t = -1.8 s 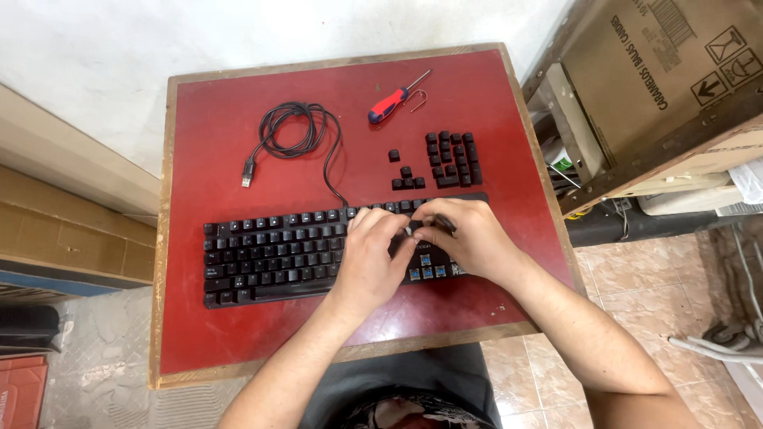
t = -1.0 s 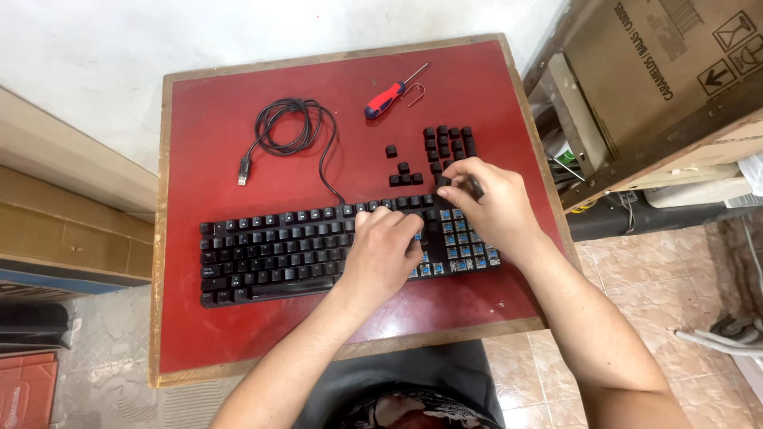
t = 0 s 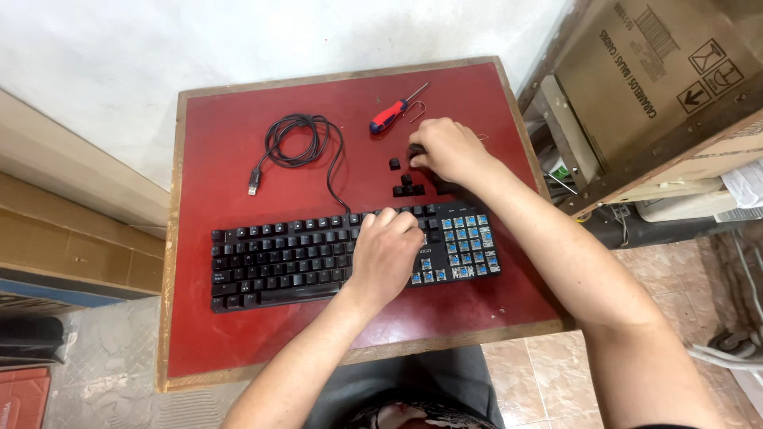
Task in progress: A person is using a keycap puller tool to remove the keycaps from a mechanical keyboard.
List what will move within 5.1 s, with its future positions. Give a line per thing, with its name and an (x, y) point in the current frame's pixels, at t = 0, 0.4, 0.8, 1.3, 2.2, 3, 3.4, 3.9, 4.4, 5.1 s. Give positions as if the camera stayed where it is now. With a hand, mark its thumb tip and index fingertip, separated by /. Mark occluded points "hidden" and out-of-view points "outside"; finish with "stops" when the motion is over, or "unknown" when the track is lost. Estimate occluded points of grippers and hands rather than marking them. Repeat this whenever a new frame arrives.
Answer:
black wire keycap puller: (417, 150) (408, 150) (412, 149) (410, 149) (470, 205) (455, 209) (458, 204) (462, 199) (470, 196) (471, 200)
black keycap: (422, 172) (406, 160) stops
left hand: (418, 236)/(411, 246) (414, 235)/(412, 248) (424, 248)/(421, 242) (423, 249)/(421, 240) (433, 262)/(422, 266) (434, 263)/(428, 257) (436, 262)/(429, 252) (438, 265)/(431, 251) (440, 257)/(431, 239) (428, 242)/(422, 224)
right hand: (417, 162)/(416, 154) (409, 169)/(409, 156) (410, 166)/(409, 154) (407, 161)/(407, 154) (457, 196)/(449, 209) (440, 203)/(445, 215) (442, 202)/(445, 214) (446, 193)/(447, 209) (451, 189)/(453, 207) (480, 175)/(458, 189)

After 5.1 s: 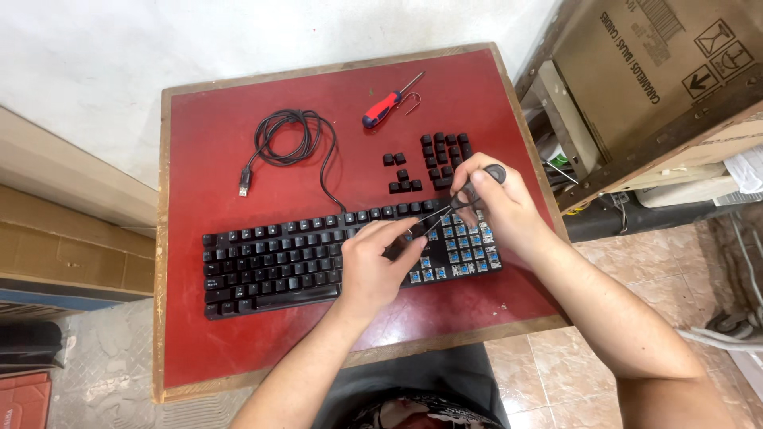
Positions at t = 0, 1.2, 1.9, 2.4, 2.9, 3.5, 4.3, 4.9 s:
black wire keycap puller: (466, 195) (433, 232) hidden hidden (440, 187) (416, 216) (425, 182) (425, 180)
black keycap: (416, 231) (406, 224) (408, 152) stops
left hand: (423, 239)/(416, 221) (401, 235)/(400, 201) (387, 225)/(392, 205) (389, 225)/(398, 212) (392, 235)/(396, 232) (379, 236)/(383, 230) (391, 248)/(400, 238) (394, 251)/(403, 236)
right hand: (475, 169)/(452, 184) (410, 227)/(404, 220) (415, 155)/(408, 149) (409, 157)/(412, 146) (432, 167)/(420, 187) (401, 205)/(410, 222) (409, 173)/(416, 198) (411, 165)/(416, 194)

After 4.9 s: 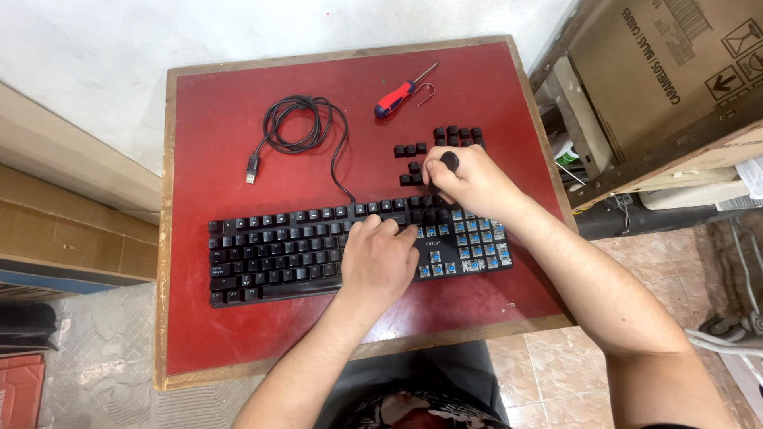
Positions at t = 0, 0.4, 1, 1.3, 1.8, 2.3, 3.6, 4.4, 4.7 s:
black wire keycap puller: (441, 174) (443, 174) (449, 174) (451, 186) (467, 177) hidden hidden hidden (452, 90)
black keycap: (416, 216) (416, 216) (419, 214) (416, 223) (393, 207) hidden (399, 133) (397, 140) (397, 140)
left hand: (405, 245)/(414, 230) (407, 246)/(413, 231) (402, 237)/(411, 232) (425, 236)/(414, 210) (394, 213)/(391, 194) (407, 221)/(395, 202) (390, 213)/(395, 207) (391, 214)/(397, 209) (402, 222)/(410, 214)
right hand: (428, 158)/(431, 188) (430, 157)/(431, 187) (436, 157)/(434, 184) (441, 165)/(435, 193) (471, 144)/(449, 168) (417, 214)/(398, 212) (404, 135)/(405, 130) (397, 131)/(399, 130) (435, 83)/(429, 86)

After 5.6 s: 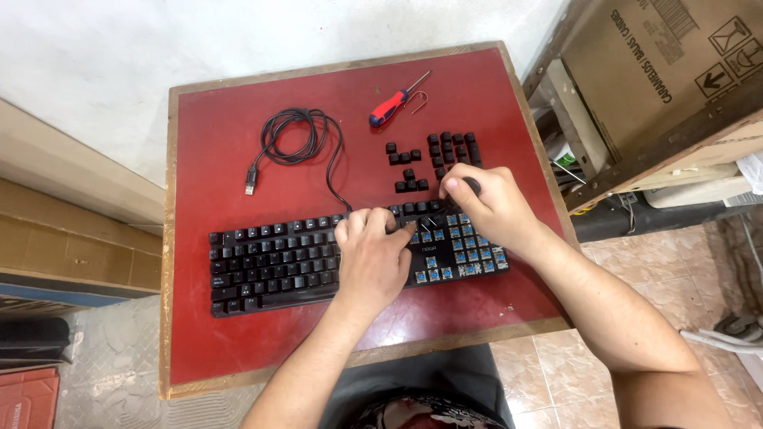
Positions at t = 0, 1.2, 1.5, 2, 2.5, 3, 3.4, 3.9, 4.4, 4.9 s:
black wire keycap puller: (457, 197) (449, 211) (440, 214) (456, 185) (453, 185) (458, 196) (460, 198) (505, 190) (428, 216) (414, 124)
black keycap: (424, 223) (424, 223) (424, 223) (424, 223) (425, 221) (423, 226) (412, 228) (385, 222) (396, 219) (402, 135)
left hand: (397, 248)/(411, 231) (400, 246)/(413, 249) (403, 249)/(417, 244) (411, 255)/(422, 236) (412, 254)/(419, 235) (432, 247)/(414, 204) (421, 234)/(414, 210) (396, 225)/(388, 202) (406, 228)/(391, 219) (386, 223)/(378, 201)
right hand: (447, 174)/(441, 195) (433, 193)/(432, 211) (423, 197)/(432, 216) (444, 160)/(446, 190) (454, 151)/(448, 181) (456, 166)/(445, 192) (473, 165)/(448, 187) (505, 168)/(477, 177) (403, 227)/(393, 207) (405, 137)/(406, 134)

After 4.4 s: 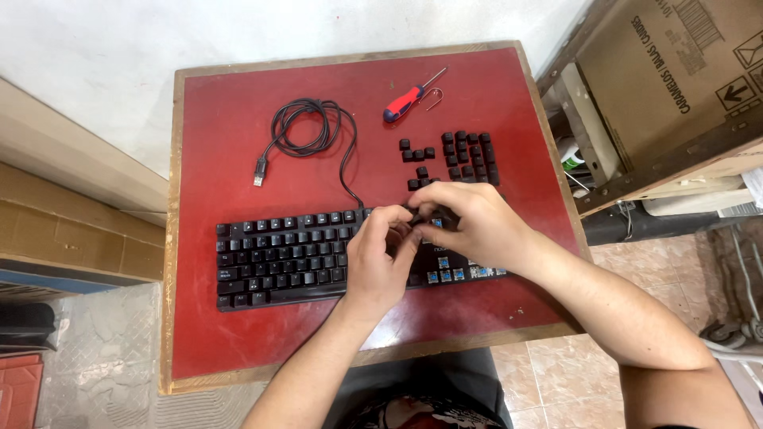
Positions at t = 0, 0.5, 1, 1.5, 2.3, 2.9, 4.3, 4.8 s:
black wire keycap puller: (446, 217) (429, 121) (426, 123) (452, 141) (511, 180) (483, 201) (487, 190) (485, 198)
black keycap: (415, 218) (419, 132) (415, 142) stops
black keycap: (451, 221) (451, 221) (451, 221) (451, 221) (451, 221) (451, 221) (455, 218) (436, 228)
left hand: (422, 228)/(407, 218) (402, 222)/(395, 198) (398, 235)/(410, 211) (399, 234)/(415, 216) (425, 247)/(436, 232) (431, 255)/(438, 235) (456, 264)/(442, 233) (444, 238)/(441, 212)
right hand: (420, 226)/(411, 206) (420, 135)/(421, 131) (421, 135)/(419, 134) (424, 130)/(416, 131) (510, 156)/(487, 176) (474, 183)/(466, 199) (489, 159)/(478, 181) (499, 165)/(474, 185)

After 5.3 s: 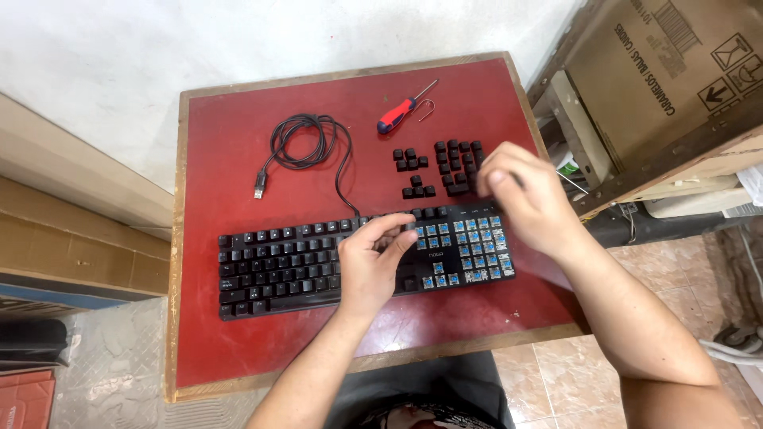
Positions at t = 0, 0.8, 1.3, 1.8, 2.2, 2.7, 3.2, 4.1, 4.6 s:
black wire keycap puller: (513, 181) (448, 158) (433, 123) (432, 127) (433, 130) (431, 131) (474, 102) (433, 193) (444, 178)
black keycap: (404, 229) (418, 167) (425, 136) (423, 141) (424, 150) stops
left hand: (417, 232)/(412, 217) (422, 239)/(414, 227) (445, 259)/(445, 258) (445, 263)/(442, 266) (445, 262)/(441, 267) (444, 262)/(441, 265) (414, 243)/(418, 243) (406, 248)/(416, 233) (404, 249)/(414, 226)
right hand: (492, 163)/(479, 193) (428, 179)/(425, 174) (424, 139)/(425, 135) (423, 144)/(429, 145) (422, 147)/(428, 150) (422, 145)/(424, 149) (457, 92)/(446, 93) (422, 179)/(424, 196) (432, 161)/(429, 184)

